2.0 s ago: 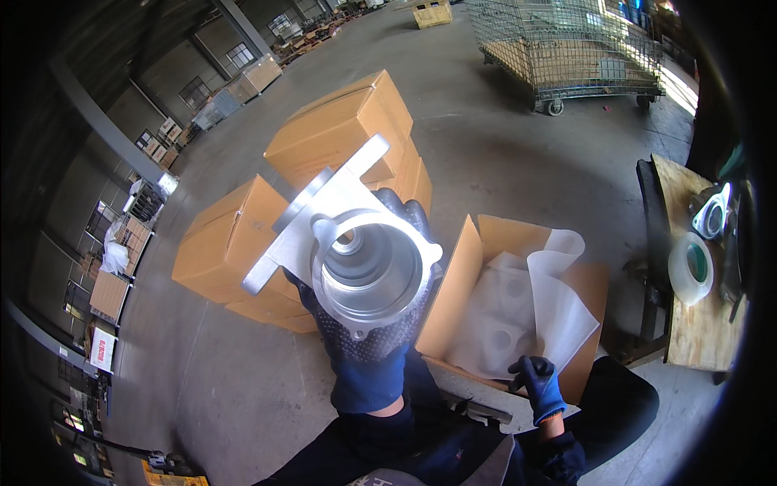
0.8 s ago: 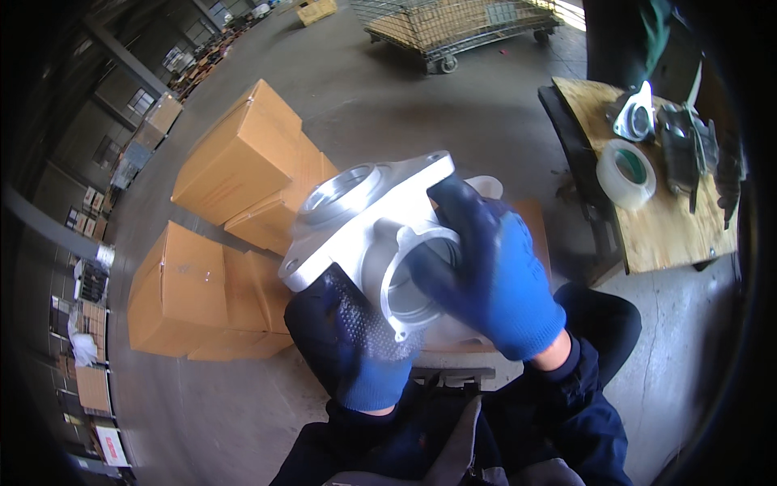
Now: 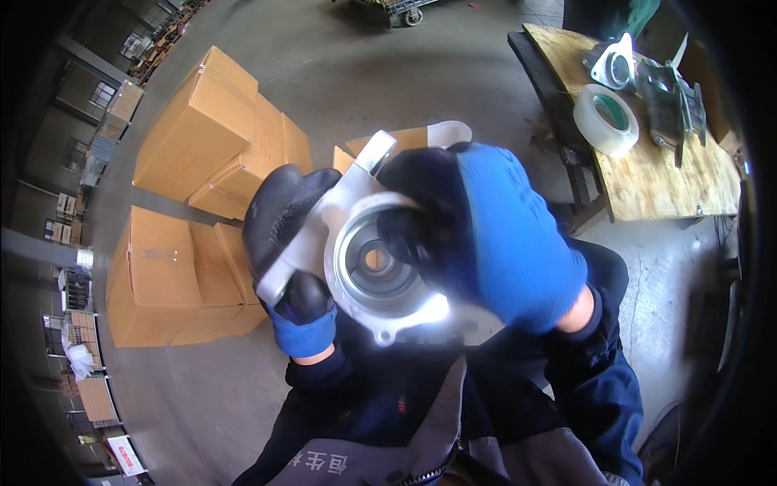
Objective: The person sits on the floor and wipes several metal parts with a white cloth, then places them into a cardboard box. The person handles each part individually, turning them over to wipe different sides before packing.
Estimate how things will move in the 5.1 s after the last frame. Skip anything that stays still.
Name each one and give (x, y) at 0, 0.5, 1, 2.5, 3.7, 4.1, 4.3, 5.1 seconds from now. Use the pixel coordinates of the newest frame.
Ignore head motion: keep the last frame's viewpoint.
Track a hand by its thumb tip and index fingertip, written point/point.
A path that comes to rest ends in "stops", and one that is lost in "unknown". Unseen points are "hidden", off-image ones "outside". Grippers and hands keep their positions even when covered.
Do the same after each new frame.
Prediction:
silver metal flanged housing: (364, 249) (322, 197) (336, 183) (333, 128) (355, 151) (321, 240) (300, 236) (287, 236)
left hand: (310, 249)/(290, 177) (298, 199)/(311, 178) (319, 179)/(319, 152) (293, 153)/(317, 137) (312, 205)/(284, 111) (281, 236)/(252, 193) (306, 243)/(298, 208) (291, 229)/(298, 189)
right hand: (400, 228)/(395, 183) (411, 326)/(393, 313) (394, 308)/(395, 294) (361, 277)/(357, 260) (508, 199)/(449, 190) (363, 264)/(360, 185) (339, 283)/(334, 201) (445, 246)/(409, 228)

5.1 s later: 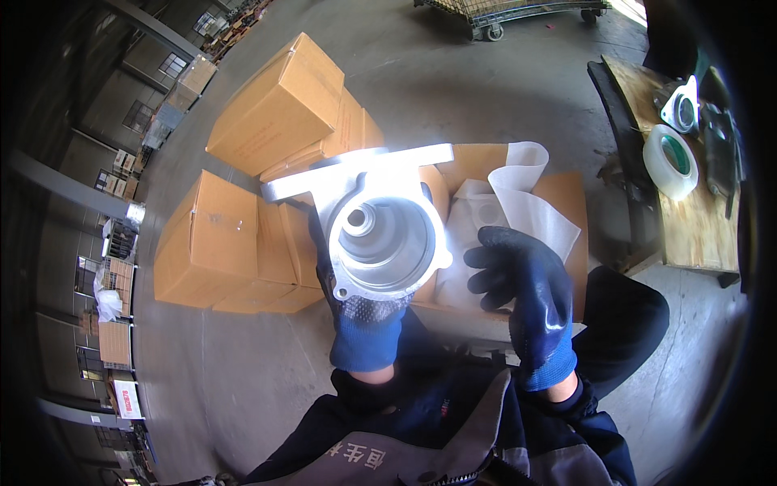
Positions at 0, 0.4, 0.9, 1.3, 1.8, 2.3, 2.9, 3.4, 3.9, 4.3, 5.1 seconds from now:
silver metal flanged housing: (370, 225) (369, 225) (319, 196) (398, 202) (653, 136) (699, 135) (676, 182) (484, 144) (417, 165) (328, 236) (354, 277)
left hand: (378, 218)/(387, 182) (365, 225)/(370, 186) (357, 204)/(351, 175) (375, 181)/(374, 151) (614, 153)/(610, 90) (692, 136)/(667, 84) (653, 126)/(660, 122) (514, 212)/(500, 166) (455, 205)/(422, 153) (375, 258)/(331, 212) (364, 292)/(317, 248)
right hand: (525, 256)/(490, 236) (501, 275)/(477, 256) (503, 290)/(485, 271) (538, 310)/(521, 305) (595, 319)/(570, 302) (604, 314)/(579, 296) (608, 315)/(586, 297) (572, 304)/(546, 294) (534, 296)/(513, 290) (508, 298)/(489, 294) (494, 297)/(475, 292)

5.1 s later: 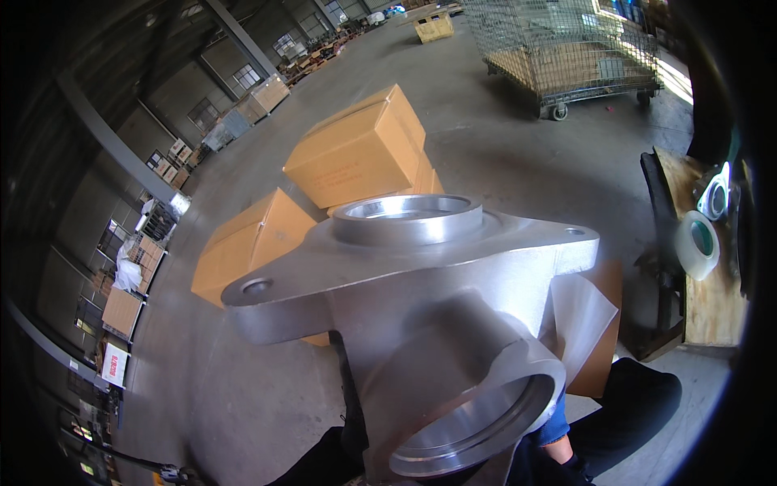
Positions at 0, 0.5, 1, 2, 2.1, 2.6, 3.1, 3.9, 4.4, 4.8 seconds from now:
silver metal flanged housing: (431, 322) (463, 305) (493, 301) (482, 298) (500, 304) (534, 275) (525, 301) (526, 338) (512, 304) (492, 253)
blue rubber-coated glove: hidden hidden hidden (525, 373) (553, 369) (704, 285) (702, 293) stops
left hand: (436, 337)/(404, 290) (460, 315)/(432, 266) (485, 303)/(482, 278) (501, 301)/(498, 282) (518, 310)/(515, 289) (559, 297)/(548, 252) (570, 317)/(559, 265) (519, 289)/(507, 230) (479, 251)/(504, 246) (464, 243)/(487, 239)
right hand: (534, 361)/(518, 355) (584, 331)/(567, 325) (573, 322)/(551, 293) (551, 387)/(595, 344) (544, 381)/(567, 348) unknown

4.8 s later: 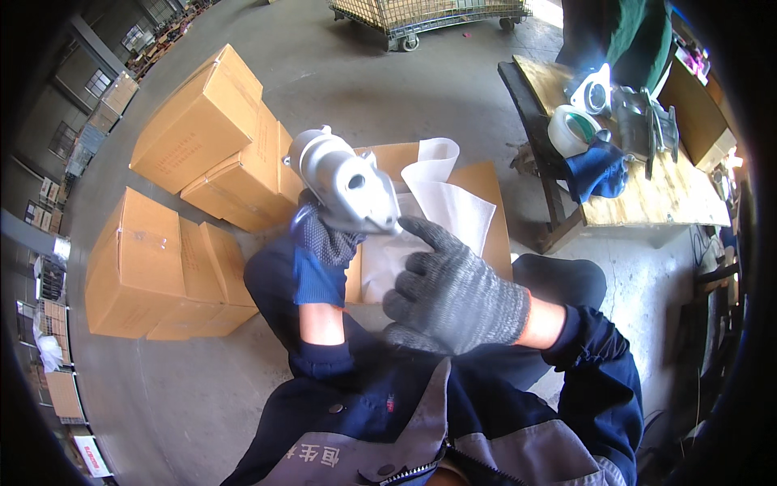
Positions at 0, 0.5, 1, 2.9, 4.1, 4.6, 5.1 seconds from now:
silver metal flanged housing: (344, 182) (337, 178) (373, 181) (328, 247) (350, 206) (325, 116) (345, 102)
left hand: (311, 180)/(336, 170) (297, 176)/(318, 171) (309, 155)/(321, 147) (305, 299)/(291, 226) (247, 202)/(244, 164) (290, 153)/(316, 135) (321, 124)/(333, 98)
right hand: (394, 323)/(397, 304) (393, 284)/(392, 278) (398, 302)/(402, 292) (308, 312)/(321, 181) (330, 306)/(368, 159) (408, 306)/(405, 298) (359, 293)/(356, 278)

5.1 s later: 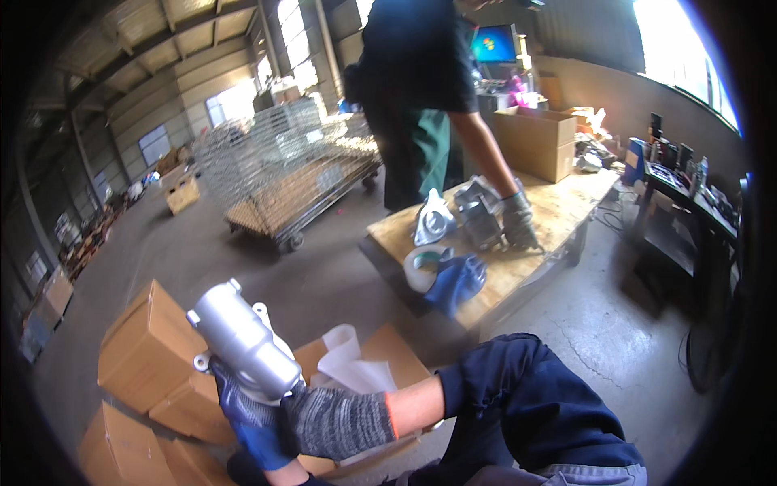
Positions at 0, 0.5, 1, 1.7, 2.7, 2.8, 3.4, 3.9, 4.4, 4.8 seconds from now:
silver metal flanged housing: (246, 343) (256, 342) (236, 337) (329, 398) (311, 436) (311, 427) (296, 375) (342, 421) (340, 397) (328, 401)
left hand: (239, 359)/(241, 339) (210, 355)/(228, 336) (236, 364)/(220, 337) (281, 408)/(253, 376) (248, 416)/(211, 378) (249, 412)/(216, 375) (264, 379)/(282, 367) (323, 420)/(326, 421) (280, 424)/(265, 417) (285, 426)/(269, 424)
right hand: (300, 449)/(296, 442) (295, 462)/(286, 455) (296, 458)/(284, 456) (341, 408)/(331, 371) (288, 461)/(264, 418) (290, 454)/(267, 413) (350, 376)/(341, 365) (337, 428)/(338, 423) (326, 402)/(345, 394) (322, 416)/(335, 399)

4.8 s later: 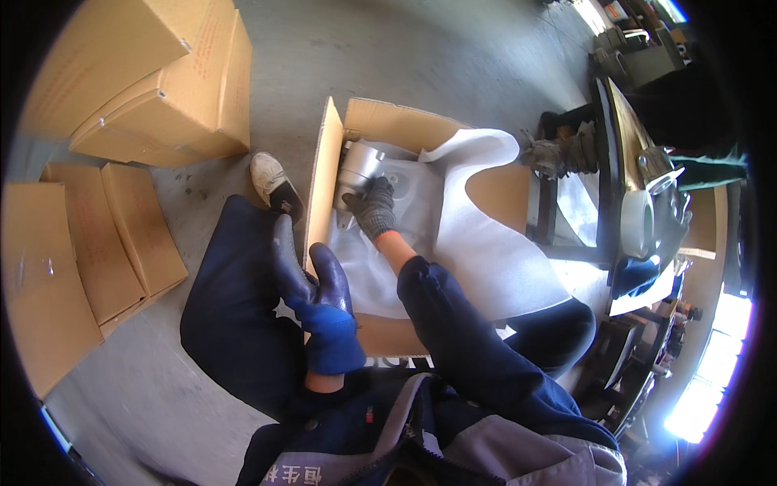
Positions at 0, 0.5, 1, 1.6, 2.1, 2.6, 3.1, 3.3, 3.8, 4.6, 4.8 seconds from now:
silver metal flanged housing: (359, 176) (400, 186) (396, 199) stops
silver metal flanged housing: (660, 177) (660, 177) (660, 177) (650, 135) (584, 320) (265, 310) (300, 314) (321, 329) (316, 297) outside (437, 454)
left hand: (321, 245)/(289, 224) (385, 266)/(360, 232) (384, 322)/(383, 312) (448, 333)/(446, 290) (559, 322)/(563, 266) (326, 374)/(272, 324) (349, 377)/(310, 320) (351, 384)/(315, 329) (350, 389)/(319, 329) outside outside
right hand: (342, 197)/(371, 181) (382, 219)/(386, 212) (664, 210)/(671, 204) (668, 150)/(666, 144) (586, 425)/(665, 396) (444, 295)/(448, 290) (446, 291)/(447, 285) (443, 287)/(446, 279) (440, 285)/(444, 277) outside/(520, 479) (533, 478)/(527, 428)

